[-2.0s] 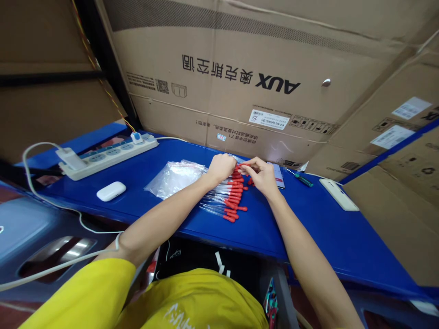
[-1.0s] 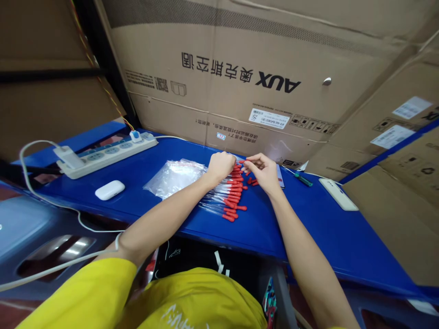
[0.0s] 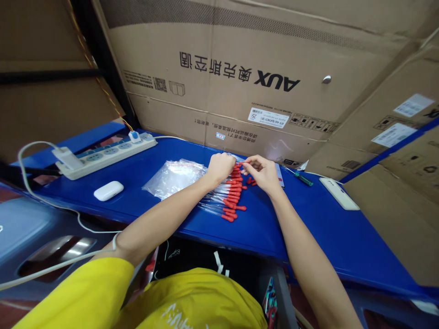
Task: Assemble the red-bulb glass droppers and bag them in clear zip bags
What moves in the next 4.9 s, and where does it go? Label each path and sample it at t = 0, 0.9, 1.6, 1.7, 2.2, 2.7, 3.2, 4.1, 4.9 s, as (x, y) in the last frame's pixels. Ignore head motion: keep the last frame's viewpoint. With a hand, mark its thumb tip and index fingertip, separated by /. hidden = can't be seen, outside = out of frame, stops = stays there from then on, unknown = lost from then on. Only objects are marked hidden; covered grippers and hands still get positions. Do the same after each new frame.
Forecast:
right hand: (243, 164)/(245, 165) (242, 163)/(244, 165) (242, 164)/(243, 165) (241, 164)/(243, 163) (242, 164)/(244, 165) (242, 164)/(243, 166) (242, 163)/(243, 165) (240, 167)/(239, 165) (239, 167)/(235, 167)

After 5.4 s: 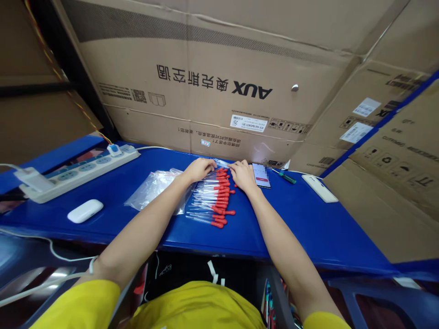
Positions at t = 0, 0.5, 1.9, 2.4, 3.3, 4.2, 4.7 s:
red rubber bulb: hidden hidden (232, 177) (235, 171) (227, 166) stops
left hand: (211, 168)/(217, 169) (209, 169)/(213, 168) (205, 168)/(211, 164) (213, 162)/(210, 165) (223, 167)/(219, 174) (222, 170)/(221, 173) (218, 171)/(220, 175)
right hand: (231, 169)/(227, 167) (232, 171)/(232, 173) (232, 176)/(235, 175) (233, 170)/(234, 170) (228, 169)/(229, 170) stops

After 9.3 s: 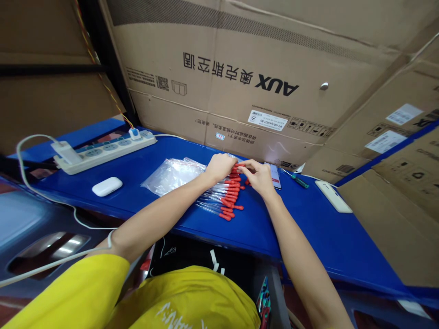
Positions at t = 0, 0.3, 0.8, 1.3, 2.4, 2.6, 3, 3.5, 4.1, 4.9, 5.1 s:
clear glass dropper tube: hidden hidden hidden (233, 165) (224, 165) (224, 165) hidden hidden hidden hidden hidden
red rubber bulb: hidden hidden hidden hidden hidden hidden hidden (248, 179) (241, 159) (242, 161) (242, 163)
left hand: (235, 165)/(231, 167) (235, 165)/(231, 167) (234, 167)/(232, 167) (234, 166)/(234, 166) (225, 163)/(227, 163) (225, 163)/(227, 162) (241, 164)/(243, 163) (236, 158)/(235, 160) (236, 162)/(230, 168) stops
right hand: (239, 168)/(237, 167) (239, 168)/(237, 167) (238, 168)/(237, 167) (237, 168)/(235, 167) (242, 168)/(242, 169) (246, 167)/(244, 170) (244, 162)/(242, 161) (246, 184)/(243, 181) (241, 162)/(239, 160) (240, 162)/(241, 164) (240, 162)/(240, 164)

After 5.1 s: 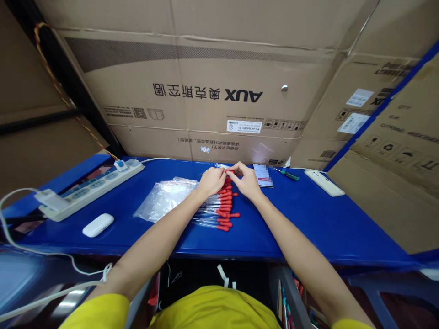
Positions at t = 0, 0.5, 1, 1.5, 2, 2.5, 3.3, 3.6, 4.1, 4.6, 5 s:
clear glass dropper tube: (222, 172) (223, 172) (223, 172) (224, 172) (224, 173) hidden hidden (222, 175) (218, 177) (213, 176) (213, 176)
left hand: (225, 171)/(224, 177) (225, 172)/(223, 178) (226, 174)/(223, 177) (225, 174)/(221, 180) (224, 175)/(220, 179) (226, 175)/(220, 179) (226, 177)/(221, 179) (223, 175)/(218, 179) (221, 178)/(221, 174) (214, 169)/(216, 166) (213, 170)/(215, 167)

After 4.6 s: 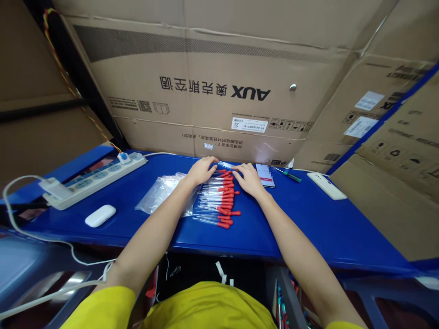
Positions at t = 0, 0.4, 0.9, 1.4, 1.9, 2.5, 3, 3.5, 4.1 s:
red rubber bulb: hidden hidden hidden (245, 180) (247, 177) (237, 168) (232, 170) stops
left hand: (216, 166)/(219, 163) (215, 166)/(218, 164) (220, 164)/(223, 163) (231, 170)/(231, 172) (231, 167)/(229, 172) (228, 171)/(225, 177) (227, 171)/(226, 177) (231, 171)/(226, 177) (225, 173)/(224, 176)
right hand: (233, 172)/(230, 169) (235, 172)/(233, 171) (237, 169)/(237, 170) (241, 169)/(239, 165) (252, 189)/(247, 189) (237, 171)/(238, 169) (230, 173)/(233, 173) stops

